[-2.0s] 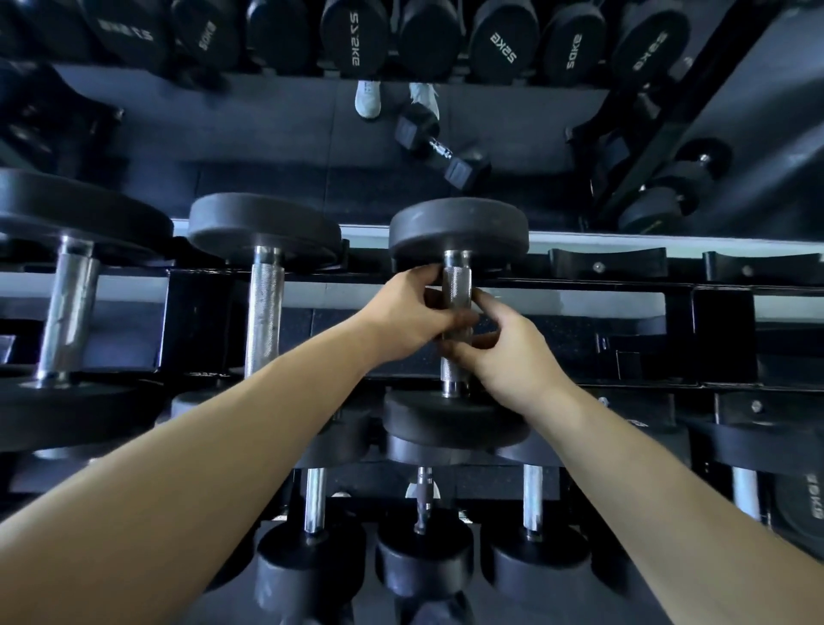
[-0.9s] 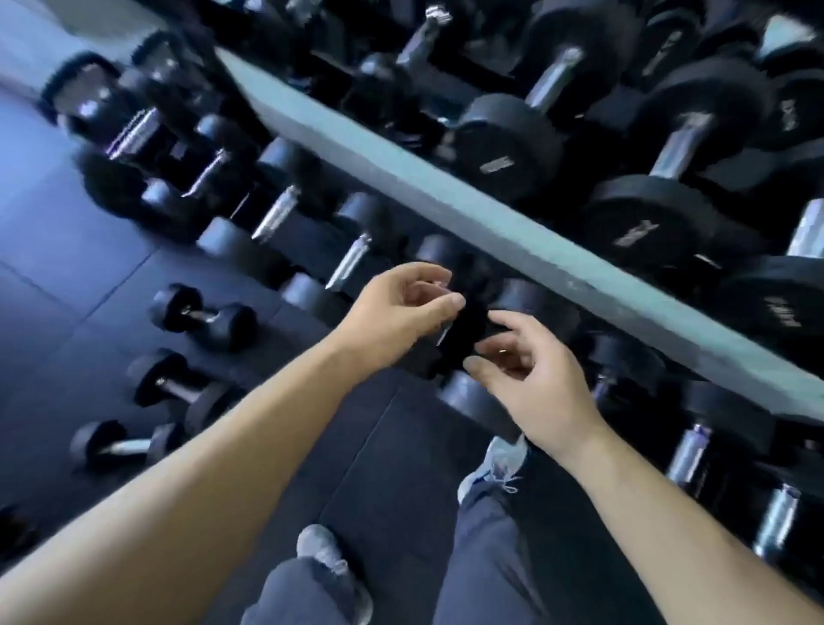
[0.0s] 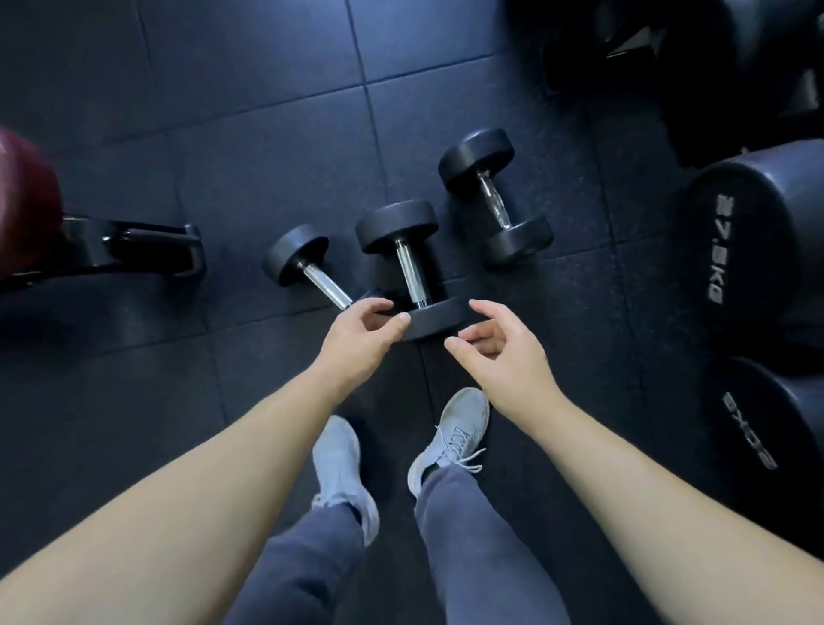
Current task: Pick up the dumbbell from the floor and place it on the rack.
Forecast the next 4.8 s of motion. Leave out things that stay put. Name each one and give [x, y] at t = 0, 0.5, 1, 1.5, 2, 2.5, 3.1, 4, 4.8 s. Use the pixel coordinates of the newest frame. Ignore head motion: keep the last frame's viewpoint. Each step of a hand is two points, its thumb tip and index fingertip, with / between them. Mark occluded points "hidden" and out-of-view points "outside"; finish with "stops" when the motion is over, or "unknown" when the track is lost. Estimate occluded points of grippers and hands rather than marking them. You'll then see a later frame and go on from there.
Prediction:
glossy black dumbbell with contoured handle: [494, 200] [494, 200] [494, 200] [492, 201] [488, 215] [537, 216] hidden hidden hidden
left hand: [413, 315]/[398, 308] [436, 232]/[429, 238] [499, 181]/[486, 187] [493, 191]/[490, 189] [490, 207]/[488, 208] [539, 216]/[542, 206] unknown
right hand: [448, 340]/[464, 304] [443, 247]/[458, 226] [491, 209]/[508, 171] [484, 219]/[489, 201] [481, 231]/[480, 212] [513, 234]/[525, 212] unknown

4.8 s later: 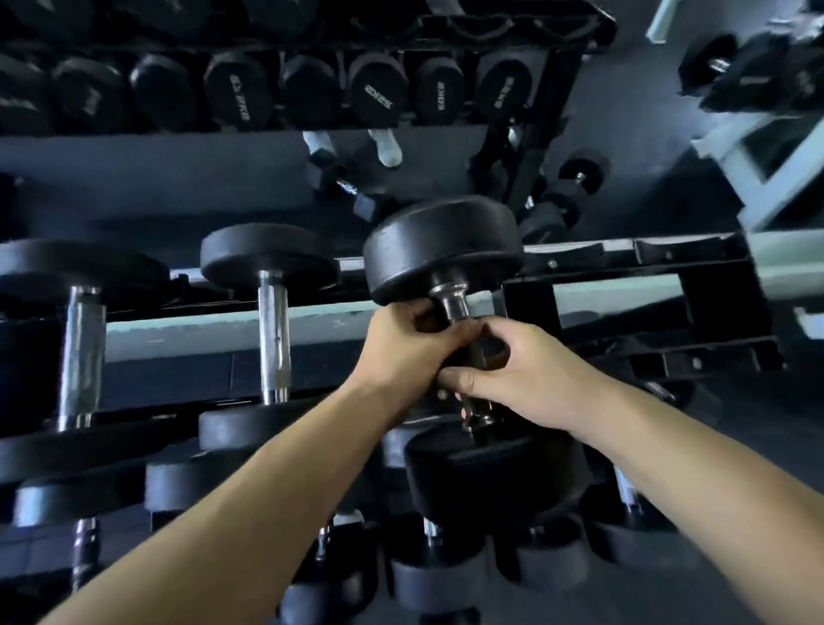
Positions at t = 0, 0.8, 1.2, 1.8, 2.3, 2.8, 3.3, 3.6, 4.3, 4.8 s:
glossy black dumbbell with contoured handle: [466, 354] [455, 300] [463, 293] stops
left hand: [470, 326]/[466, 322] [456, 279]/[448, 272] [466, 277]/[452, 272] [461, 277]/[437, 271] [381, 346]/[359, 329] outside outside outside outside outside
right hand: [437, 374]/[442, 341] [441, 312]/[441, 295] [454, 314]/[445, 287] [465, 309]/[454, 254] [406, 364]/[400, 314] outside outside outside outside outside

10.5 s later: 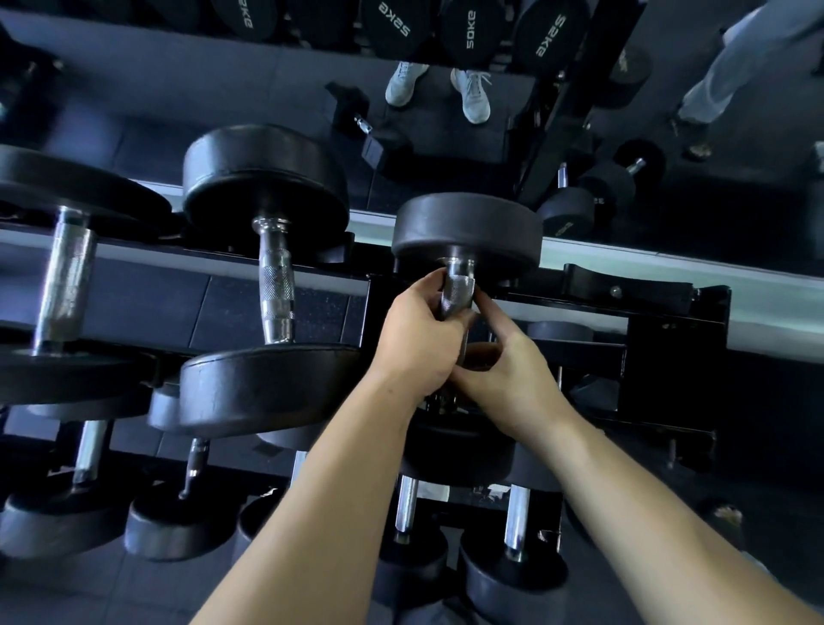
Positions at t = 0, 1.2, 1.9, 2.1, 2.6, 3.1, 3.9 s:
left hand: [472, 307]/[481, 279] outside outside outside outside outside outside
right hand: [437, 358]/[453, 278] outside outside outside outside outside outside

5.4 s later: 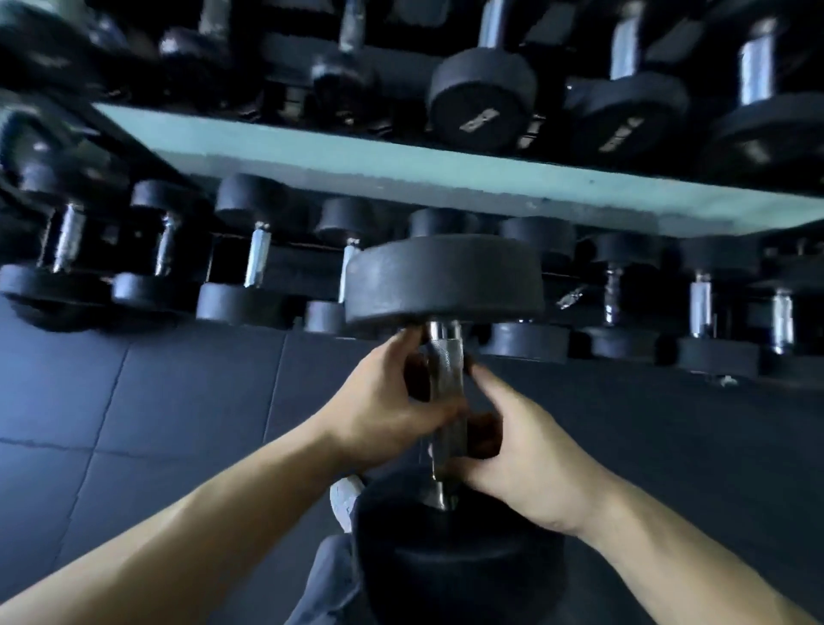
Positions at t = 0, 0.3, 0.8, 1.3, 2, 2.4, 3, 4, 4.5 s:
large matte black dumbbell: [445, 412] [757, 405] outside outside outside outside outside outside outside
left hand: [459, 398]/[451, 357] [772, 396]/[734, 362] outside outside outside outside outside outside outside
right hand: [430, 462]/[426, 360] [739, 451]/[751, 346] outside outside outside outside outside outside outside

